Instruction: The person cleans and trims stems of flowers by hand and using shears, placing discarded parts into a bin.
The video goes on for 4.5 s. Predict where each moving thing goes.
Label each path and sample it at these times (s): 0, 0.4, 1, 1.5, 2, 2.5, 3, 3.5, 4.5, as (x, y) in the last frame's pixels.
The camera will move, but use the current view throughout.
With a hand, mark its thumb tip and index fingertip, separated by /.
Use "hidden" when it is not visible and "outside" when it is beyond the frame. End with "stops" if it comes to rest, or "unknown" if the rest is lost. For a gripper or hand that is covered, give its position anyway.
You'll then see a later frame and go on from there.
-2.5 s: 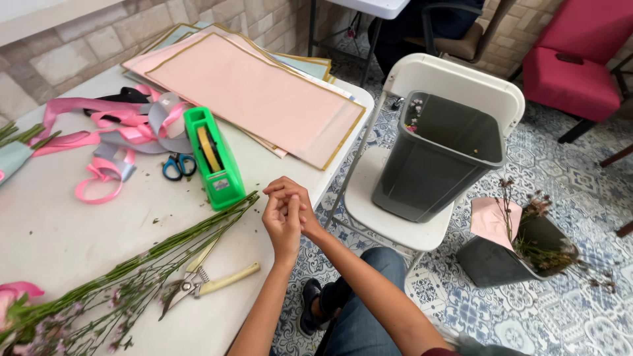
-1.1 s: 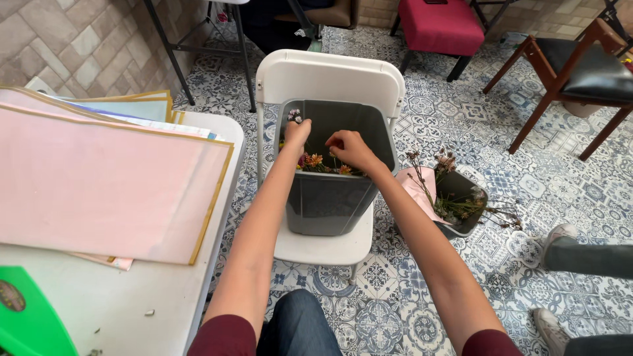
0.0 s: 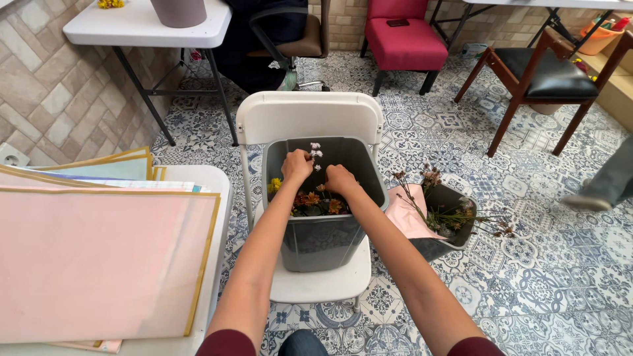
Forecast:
small bunch of pink and lilac flowers: (315, 155) (328, 153) (352, 151) (368, 143) (337, 145) (328, 160) (343, 151) (338, 150) (334, 147)
left hand: (313, 162)/(310, 160) (323, 154)/(324, 153) (324, 151)/(328, 132) (307, 193)/(308, 186) (307, 201)/(304, 194) (312, 180)/(311, 182) (334, 164)/(333, 160) (322, 182)/(293, 157) (319, 162)/(322, 163)
right hand: (328, 186)/(328, 184) (320, 180)/(326, 164) (322, 175)/(321, 173) (333, 170)/(328, 166) (328, 178)/(325, 175) (319, 184)/(324, 185) (326, 180)/(326, 181) (327, 175)/(327, 178) (330, 171)/(330, 173)

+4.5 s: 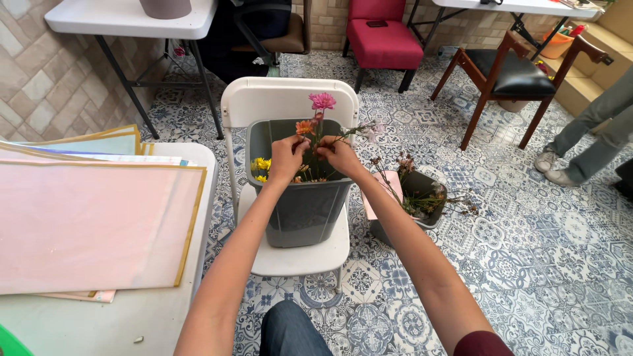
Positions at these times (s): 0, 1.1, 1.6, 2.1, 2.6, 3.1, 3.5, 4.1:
small bunch of pink and lilac flowers: (319, 124) (326, 122) (314, 110) (309, 107) (301, 100) (258, 133) (197, 200) outside
left hand: (307, 140)/(309, 141) (322, 139)/(312, 125) (311, 131)/(308, 120) (308, 130)/(302, 120) (307, 123)/(301, 111) (281, 144)/(288, 132) (240, 202)/(239, 189) outside
right hand: (316, 150)/(316, 151) (320, 154)/(319, 155) (311, 155)/(309, 154) (311, 164)/(309, 160) (302, 149)/(304, 150) (293, 149)/(293, 143) (252, 190)/(247, 186) (151, 321)/(135, 317)

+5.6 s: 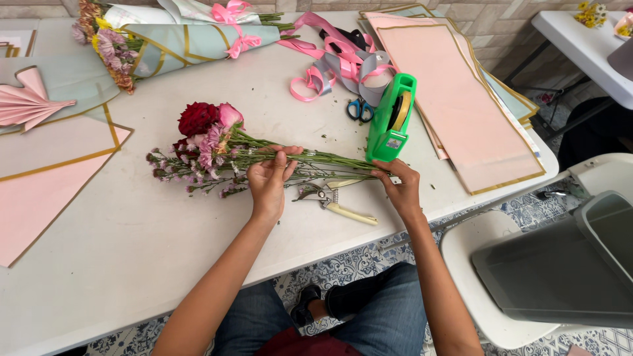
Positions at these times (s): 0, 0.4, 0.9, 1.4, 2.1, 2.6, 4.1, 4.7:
small bunch of pink and lilac flowers: (242, 151) (224, 158) (237, 162) (237, 168) (219, 162) (214, 158) (207, 165) (200, 161)
cream-handled pruning shears: (334, 200) (334, 200) (334, 200) (334, 200) (334, 200) (296, 206) (326, 203) (363, 183)
left hand: (282, 152)/(282, 149) (267, 156)/(266, 154) (279, 163)/(280, 157) (341, 170)/(335, 151) (312, 153)/(305, 159) (315, 156)/(307, 157) (315, 144)/(303, 147) (310, 142)/(297, 147)
right hand: (372, 171)/(374, 161) (334, 172)/(334, 156) (336, 165)/(329, 161) (341, 162)/(334, 159) (324, 220)/(328, 184) (325, 218)/(324, 182) (350, 217)/(341, 185) (368, 192)/(362, 185)

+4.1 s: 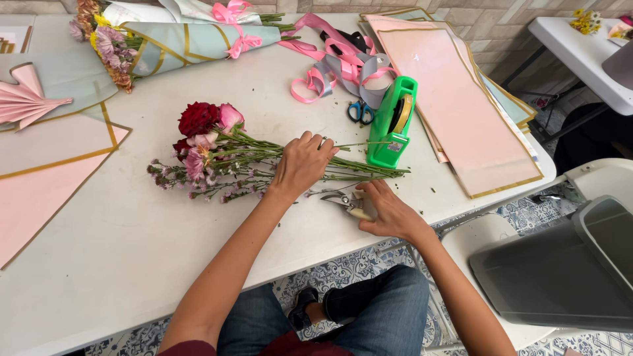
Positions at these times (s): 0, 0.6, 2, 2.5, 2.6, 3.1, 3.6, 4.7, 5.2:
small bunch of pink and lilac flowers: (229, 158) (224, 153) (220, 153) (220, 151) (221, 153) (247, 160) (256, 133) (252, 156) (251, 158)
cream-handled pruning shears: (356, 205) (392, 190) (385, 184) (393, 179) (387, 184) (407, 183) (393, 196) (345, 212) (345, 212)
left hand: (336, 148)/(324, 150) (332, 145)/(318, 149) (330, 153)/(318, 158) (331, 152)/(317, 157) (331, 155)/(317, 159) (357, 162)/(343, 163) (344, 160)/(335, 162) (343, 166)/(330, 162) (346, 184)/(341, 157)
right hand: (364, 224)/(357, 191) (384, 201)/(378, 193) (380, 193)/(371, 191) (384, 191)/(378, 195) (379, 194)/(374, 193) (394, 197)/(397, 186) (383, 204)/(387, 176) (353, 167)/(349, 160) (350, 168)/(345, 163)

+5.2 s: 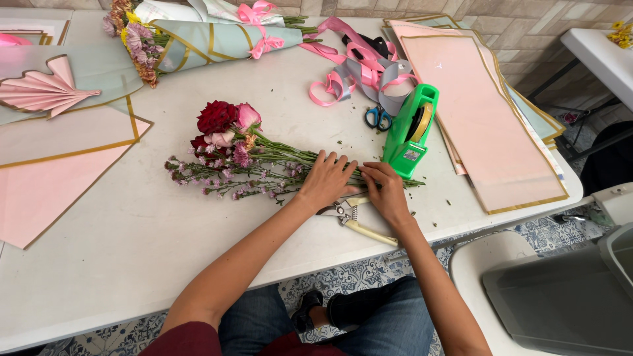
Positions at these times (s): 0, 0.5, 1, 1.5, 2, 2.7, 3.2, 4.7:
bunch of yellow and orange flowers: hidden hidden hidden (560, 169) hidden hidden (518, 209) outside
left hand: (358, 189)/(354, 161) (353, 184)/(352, 159) (431, 181)/(432, 161) (533, 202)/(532, 186) (542, 180)/(542, 179) (489, 222)/(498, 213) (527, 238)/(529, 230) outside
right hand: (363, 173)/(358, 168) (360, 174)/(355, 168) (408, 177)/(407, 168) (501, 196)/(506, 186) (564, 205)/(562, 196) (512, 240)/(514, 228) (539, 243)/(546, 227) outside

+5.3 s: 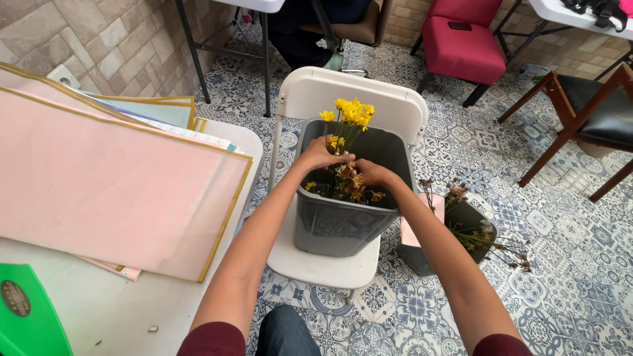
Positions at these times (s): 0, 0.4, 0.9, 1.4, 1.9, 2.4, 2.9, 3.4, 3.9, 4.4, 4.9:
bunch of yellow and orange flowers: (346, 127) (349, 135) (342, 129) (341, 125) (343, 119) (352, 127) (344, 122) (344, 120) (342, 121) (333, 115) (350, 117)
left hand: (355, 157)/(333, 136) (358, 167)/(335, 140) (360, 158)/(334, 139) (350, 170)/(333, 130) (343, 159)/(326, 126) (342, 166)/(342, 151) (343, 162)/(337, 147) (346, 158)/(339, 144) (347, 162)/(340, 149) (346, 153)/(331, 141) (357, 149)/(341, 137)
right hand: (345, 195)/(342, 181) (362, 170)/(353, 161) (375, 159)/(362, 147) (368, 157)/(364, 143) (366, 152)/(364, 144) (368, 157)/(366, 132) (359, 156)/(362, 137) (370, 157)/(367, 142) (361, 162)/(358, 157) (339, 167)/(346, 160) (355, 142)/(359, 139)

